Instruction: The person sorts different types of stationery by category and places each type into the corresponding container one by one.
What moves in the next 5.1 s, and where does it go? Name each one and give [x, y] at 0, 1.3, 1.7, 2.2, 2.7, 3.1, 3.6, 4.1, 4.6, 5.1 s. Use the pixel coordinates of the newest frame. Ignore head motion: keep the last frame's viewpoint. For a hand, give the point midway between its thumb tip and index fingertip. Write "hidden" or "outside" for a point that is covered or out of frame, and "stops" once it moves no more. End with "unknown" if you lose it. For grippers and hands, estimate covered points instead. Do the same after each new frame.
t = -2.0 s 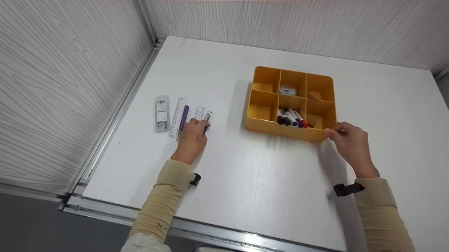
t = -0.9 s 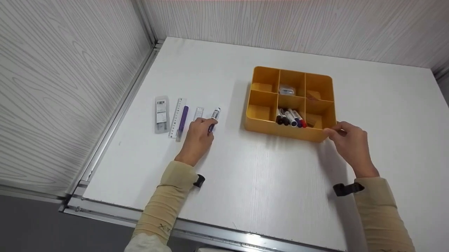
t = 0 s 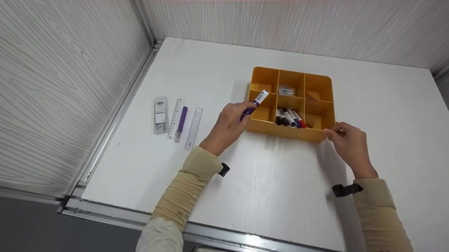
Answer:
white marker with purple cap: [255, 104] hidden hidden [285, 117] stops
left hand: [251, 109] [284, 114] [284, 115] [284, 116] [272, 117] [258, 117] [240, 116] [204, 119] [192, 127] [191, 132]

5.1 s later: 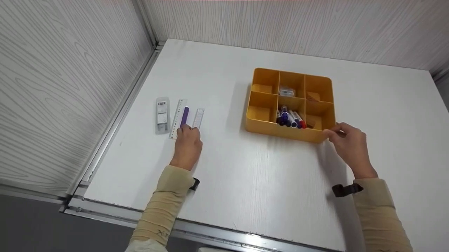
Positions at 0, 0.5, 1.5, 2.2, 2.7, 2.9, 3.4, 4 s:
clear plastic ruler: [197, 123] [205, 126] [212, 125] [228, 104] [249, 92] [258, 88] [282, 81] [308, 75]
left hand: [193, 132] [196, 129] [199, 128] [215, 115] [234, 105] [242, 104] [264, 100] [287, 93]

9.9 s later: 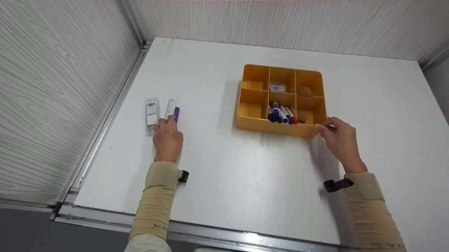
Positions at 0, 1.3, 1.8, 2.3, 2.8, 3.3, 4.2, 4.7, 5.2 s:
purple pen with clear cap: [175, 117] [197, 112] [217, 100] [239, 93] [260, 94] [274, 98] hidden hidden hidden
left hand: [173, 120] [192, 112] [211, 102] [232, 97] [250, 97] [263, 99] [285, 116] [287, 117] [283, 116]

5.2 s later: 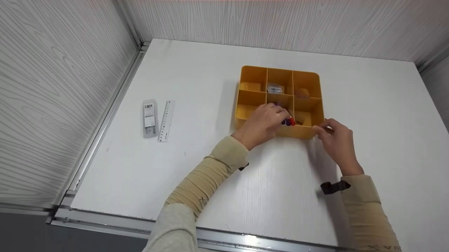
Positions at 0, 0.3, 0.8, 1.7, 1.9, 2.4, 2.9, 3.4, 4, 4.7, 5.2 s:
clear ruler with black markings: [166, 121] [166, 121] [166, 121] [166, 121] [166, 121] [166, 121] [165, 112] [172, 115] [177, 118] [183, 120] [190, 116]
left hand: [281, 118] [280, 117] [277, 115] [215, 97] [201, 99] [174, 108] [169, 119] [169, 118] [171, 120] [177, 121] [186, 117]

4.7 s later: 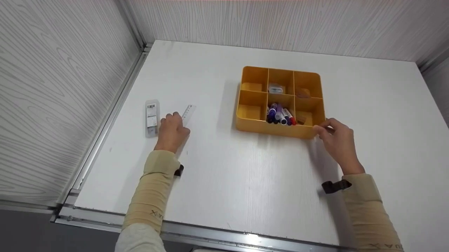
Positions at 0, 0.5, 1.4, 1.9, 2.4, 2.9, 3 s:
clear ruler with black markings: [185, 118] [193, 114] [228, 86] [260, 78] [287, 79] [306, 85] [308, 86]
left hand: [179, 121] [188, 117] [218, 93] [243, 89] [270, 90] [294, 90] [297, 90]

